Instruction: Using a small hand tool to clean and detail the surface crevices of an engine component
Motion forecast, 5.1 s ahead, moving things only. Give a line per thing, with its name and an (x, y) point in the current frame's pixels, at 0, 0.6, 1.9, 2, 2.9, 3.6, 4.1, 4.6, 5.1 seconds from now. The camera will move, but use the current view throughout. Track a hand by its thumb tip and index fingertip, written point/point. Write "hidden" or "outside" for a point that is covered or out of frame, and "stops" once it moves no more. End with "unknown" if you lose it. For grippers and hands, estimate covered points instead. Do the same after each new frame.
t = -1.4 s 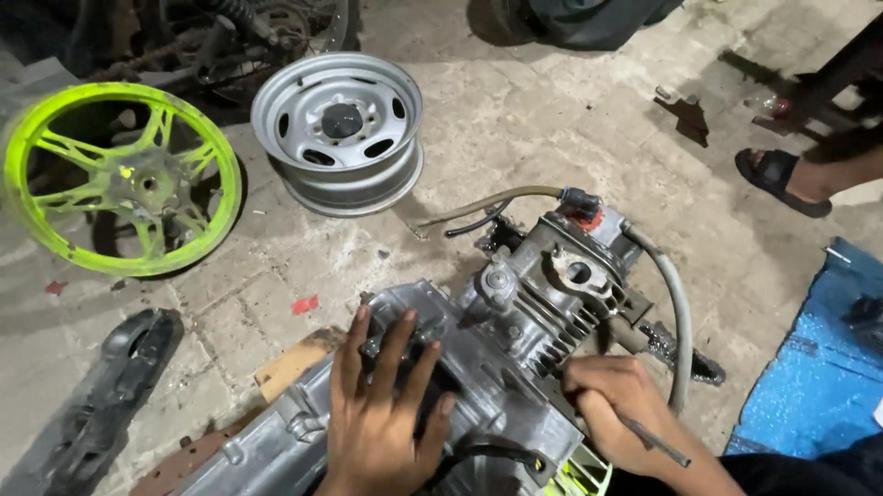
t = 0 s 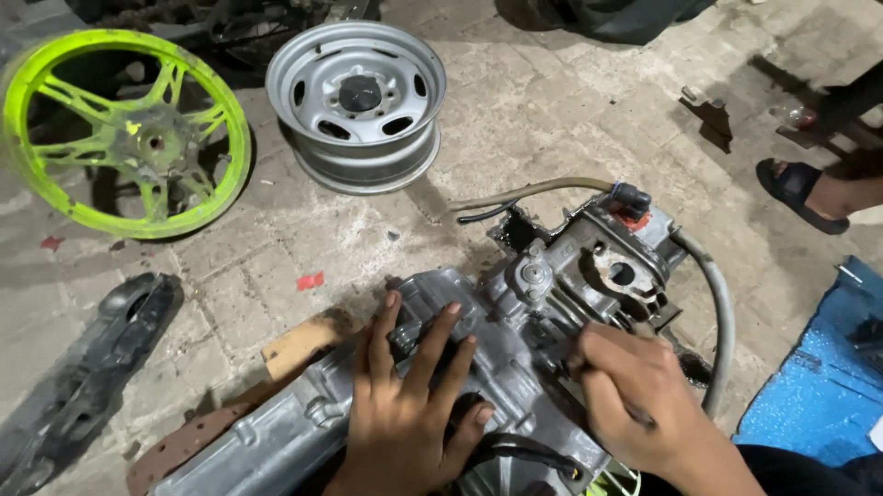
thin gray cleaning toothbrush: (607, 387) (641, 376) (634, 404) (661, 416) (640, 396) (641, 361) (665, 392) (652, 367) (634, 380)
right hand: (596, 367)/(585, 387) (634, 361)/(627, 397) (646, 396)/(634, 426) (653, 394)/(656, 432) (624, 389)/(627, 421) (645, 358)/(618, 357) (638, 379)/(629, 407) (633, 357)/(638, 388) (615, 364)/(611, 400)

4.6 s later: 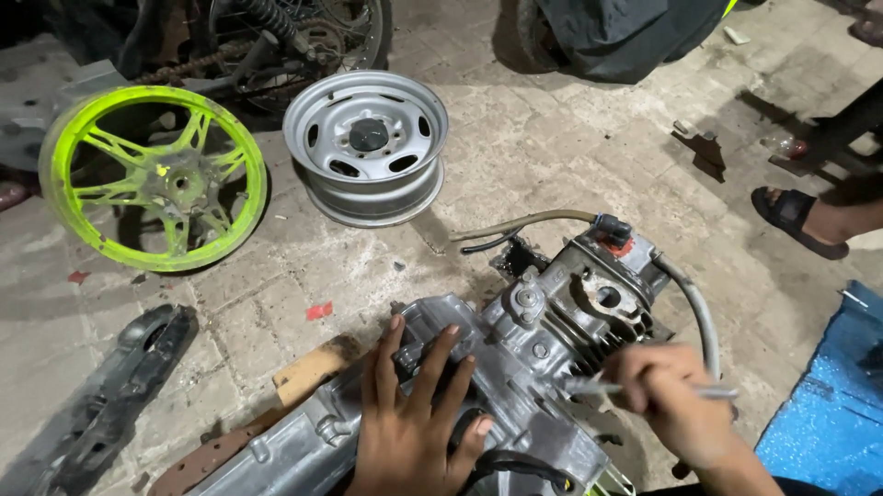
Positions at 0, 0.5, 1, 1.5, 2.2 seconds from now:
thin gray cleaning toothbrush: (648, 389) (632, 402) (624, 406) (639, 386) (639, 394)
right hand: (630, 379)/(636, 410) (613, 386)/(611, 423) (615, 388)/(602, 412) (636, 371)/(593, 388) (595, 370)/(577, 378)

